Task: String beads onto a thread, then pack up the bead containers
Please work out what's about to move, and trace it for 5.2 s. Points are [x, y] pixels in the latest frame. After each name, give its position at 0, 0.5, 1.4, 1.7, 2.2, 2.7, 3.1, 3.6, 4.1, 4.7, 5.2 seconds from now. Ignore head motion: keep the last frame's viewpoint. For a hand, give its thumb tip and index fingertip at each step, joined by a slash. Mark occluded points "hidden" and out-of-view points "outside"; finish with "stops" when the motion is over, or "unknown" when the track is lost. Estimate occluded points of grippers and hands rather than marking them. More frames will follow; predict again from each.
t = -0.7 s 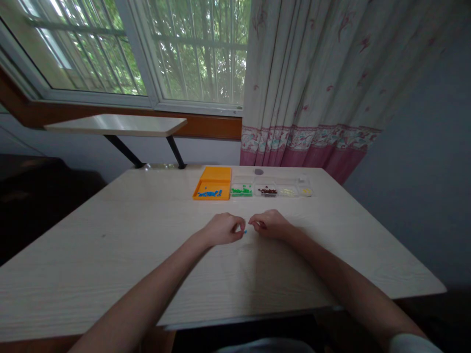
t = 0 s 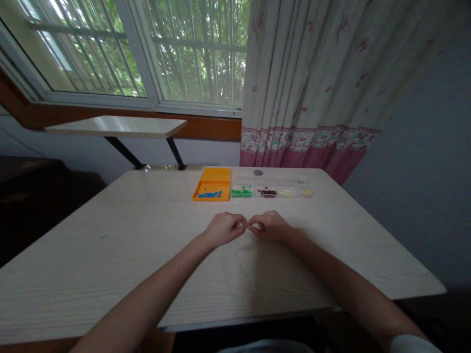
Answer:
orange hinged box of blue beads: [213, 185] [213, 185] [213, 185] [213, 185] [213, 185] [213, 185] [213, 185] [213, 185] [213, 185] [214, 186] [203, 193]
small blue bead: hidden hidden [248, 220] [236, 201] [229, 196] [219, 191] hidden hidden hidden hidden hidden
left hand: [244, 226]/[246, 226] [246, 226]/[247, 226] [247, 221]/[247, 221] [235, 204]/[235, 204] [228, 199]/[227, 198] [219, 193]/[219, 192] [205, 191]/[204, 191] [204, 192]/[203, 192] [191, 190]/[191, 191] [196, 189]/[195, 187] [187, 200]/[185, 196]
right hand: [251, 228]/[249, 225] [251, 226]/[249, 225] [252, 220]/[251, 219] [253, 218]/[252, 218] [252, 224]/[250, 224] [252, 224]/[250, 224] [251, 224]/[249, 224] [251, 223]/[250, 224] [258, 230]/[256, 231] [263, 223]/[261, 224] [262, 223]/[261, 225]

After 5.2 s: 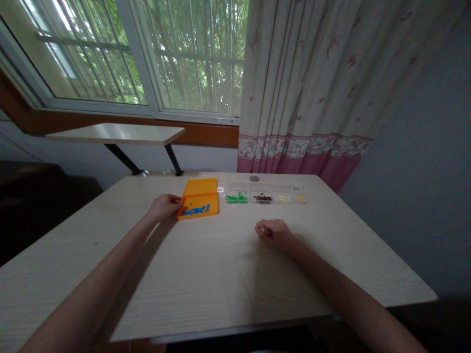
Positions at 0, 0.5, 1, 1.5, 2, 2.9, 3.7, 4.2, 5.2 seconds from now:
orange hinged box of blue beads: [199, 199] [205, 222] [206, 223] [207, 225] [236, 231] [242, 237] [242, 237] [244, 238] [288, 226]
left hand: [184, 206]/[182, 202] [187, 233]/[191, 225] [192, 202]/[190, 201] [191, 197]/[189, 198] [220, 193]/[219, 194] [220, 249]/[225, 246] [220, 256]/[226, 257] [225, 256]/[231, 257] [223, 214]/[223, 208]
right hand: [259, 230]/[257, 231] [257, 230]/[255, 231] [257, 231]/[256, 232] [258, 232]/[256, 232] [259, 220]/[256, 214] [267, 229]/[261, 228] [260, 252]/[253, 244] [255, 255]/[248, 244] [299, 240]/[292, 231]

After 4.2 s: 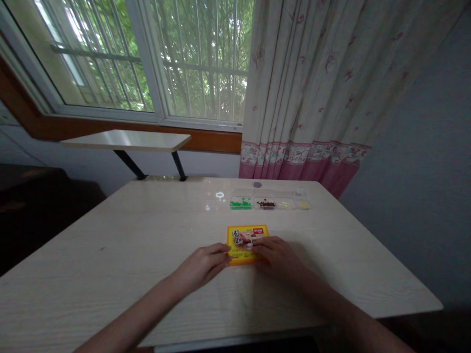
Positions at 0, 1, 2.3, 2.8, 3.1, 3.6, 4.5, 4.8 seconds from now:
orange hinged box of blue beads: [247, 244] [291, 233] [299, 231] stops
clear box of green beads: [241, 203] [241, 203] [241, 234] stops
left hand: [227, 263]/[233, 264] [225, 220]/[225, 213] [232, 244]/[230, 216] [229, 248]/[230, 222] [228, 245]/[230, 232] [230, 245]/[235, 234] [230, 244]/[235, 232] [231, 247]/[237, 240]
right hand: [258, 262]/[250, 251] [301, 248]/[294, 238] [258, 217]/[257, 214] [258, 226]/[255, 224] [257, 242]/[256, 239] [255, 244]/[253, 241] [260, 235]/[256, 228] [255, 249]/[249, 236]

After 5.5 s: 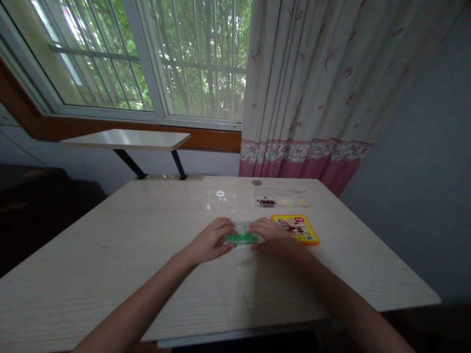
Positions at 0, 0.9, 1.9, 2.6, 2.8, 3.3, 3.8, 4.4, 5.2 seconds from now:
clear box of green beads: [242, 233] [260, 232] [284, 229] stops
clear box of dark red beads: [265, 201] [265, 201] [264, 201] [243, 220] [243, 222] [245, 226] [244, 226] [246, 225] [255, 228]
left hand: [234, 245]/[239, 235] [254, 242]/[255, 227] [260, 211]/[248, 183] [235, 230]/[233, 202] [233, 227]/[228, 203] [229, 214]/[230, 215] [229, 235]/[234, 233] [232, 237]/[236, 233] [243, 237]/[248, 232]
right hand: [254, 247]/[249, 234] [271, 241]/[267, 228] [293, 232]/[288, 223] [266, 216]/[261, 205] [259, 209]/[255, 196] [259, 215]/[253, 214] [259, 231]/[254, 232] [258, 232]/[254, 232] [291, 187]/[285, 179]

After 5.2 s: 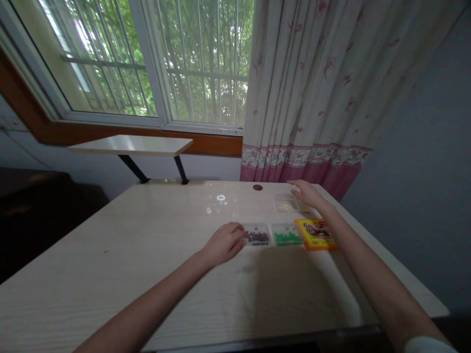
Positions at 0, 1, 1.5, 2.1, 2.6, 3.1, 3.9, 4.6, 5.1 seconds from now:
clear box of pale cream beads: [286, 204] [255, 212] [238, 214] [240, 214] [234, 214] [226, 232] [228, 238] stops
small clear box of yellow beads: [303, 207] [303, 207] [303, 207] [303, 207] [303, 206] [303, 206] [263, 207] [251, 211] [252, 210]
left hand: [244, 243]/[249, 238] [234, 214]/[235, 202] [230, 208]/[231, 208] [230, 221]/[234, 220] [221, 220]/[226, 219] [211, 238]/[214, 240] [234, 207]/[235, 206] [241, 211]/[245, 212] [243, 213]/[246, 212]
right hand: [292, 192]/[286, 184] [262, 192]/[258, 191] [249, 209]/[245, 207] [256, 217]/[247, 218] [281, 196]/[276, 191] [308, 194]/[306, 190] [272, 193]/[270, 192] [258, 212]/[255, 212] [281, 219]/[276, 217]

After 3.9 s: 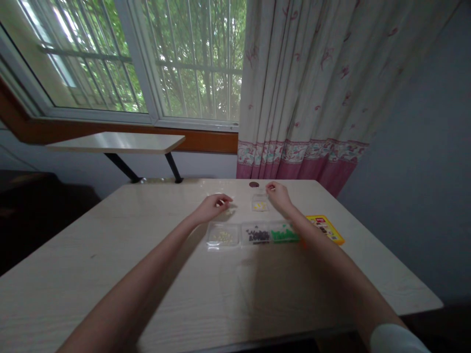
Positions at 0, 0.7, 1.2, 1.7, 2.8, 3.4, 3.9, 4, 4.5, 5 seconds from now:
orange hinged box of blue beads: [323, 228] [323, 228] [323, 228] [314, 218] [303, 190] stops
clear box of green beads: [283, 232] [283, 232] [283, 232] [283, 232] [302, 221] [309, 204] stops
clear box of dark red beads: [256, 233] [256, 233] [256, 233] [256, 233] [255, 233] [294, 235] [305, 229] [315, 227] [320, 217] [319, 215]
clear box of pale cream beads: [223, 236] [223, 236] [223, 236] [223, 236] [223, 236] [223, 236] [222, 233] [222, 235] [270, 251] [288, 247]
small clear box of yellow beads: [260, 204] [247, 208] stops
left hand: [230, 205]/[232, 203] [238, 208]/[242, 209] [240, 210]/[242, 209] [241, 210]/[245, 204] [245, 232]/[250, 229] [279, 261]/[292, 243] [216, 240]/[226, 223] [209, 245]/[222, 225] [257, 265]/[266, 244] [274, 239]/[277, 222]
right hand: [269, 189]/[266, 188] [255, 209]/[252, 209] [278, 216]/[273, 214] [315, 229]/[312, 221] [309, 227]/[301, 223] [314, 209]/[309, 206] [306, 240]/[299, 232] [316, 234]/[309, 227] [318, 222]/[314, 218] [298, 238]/[291, 232]

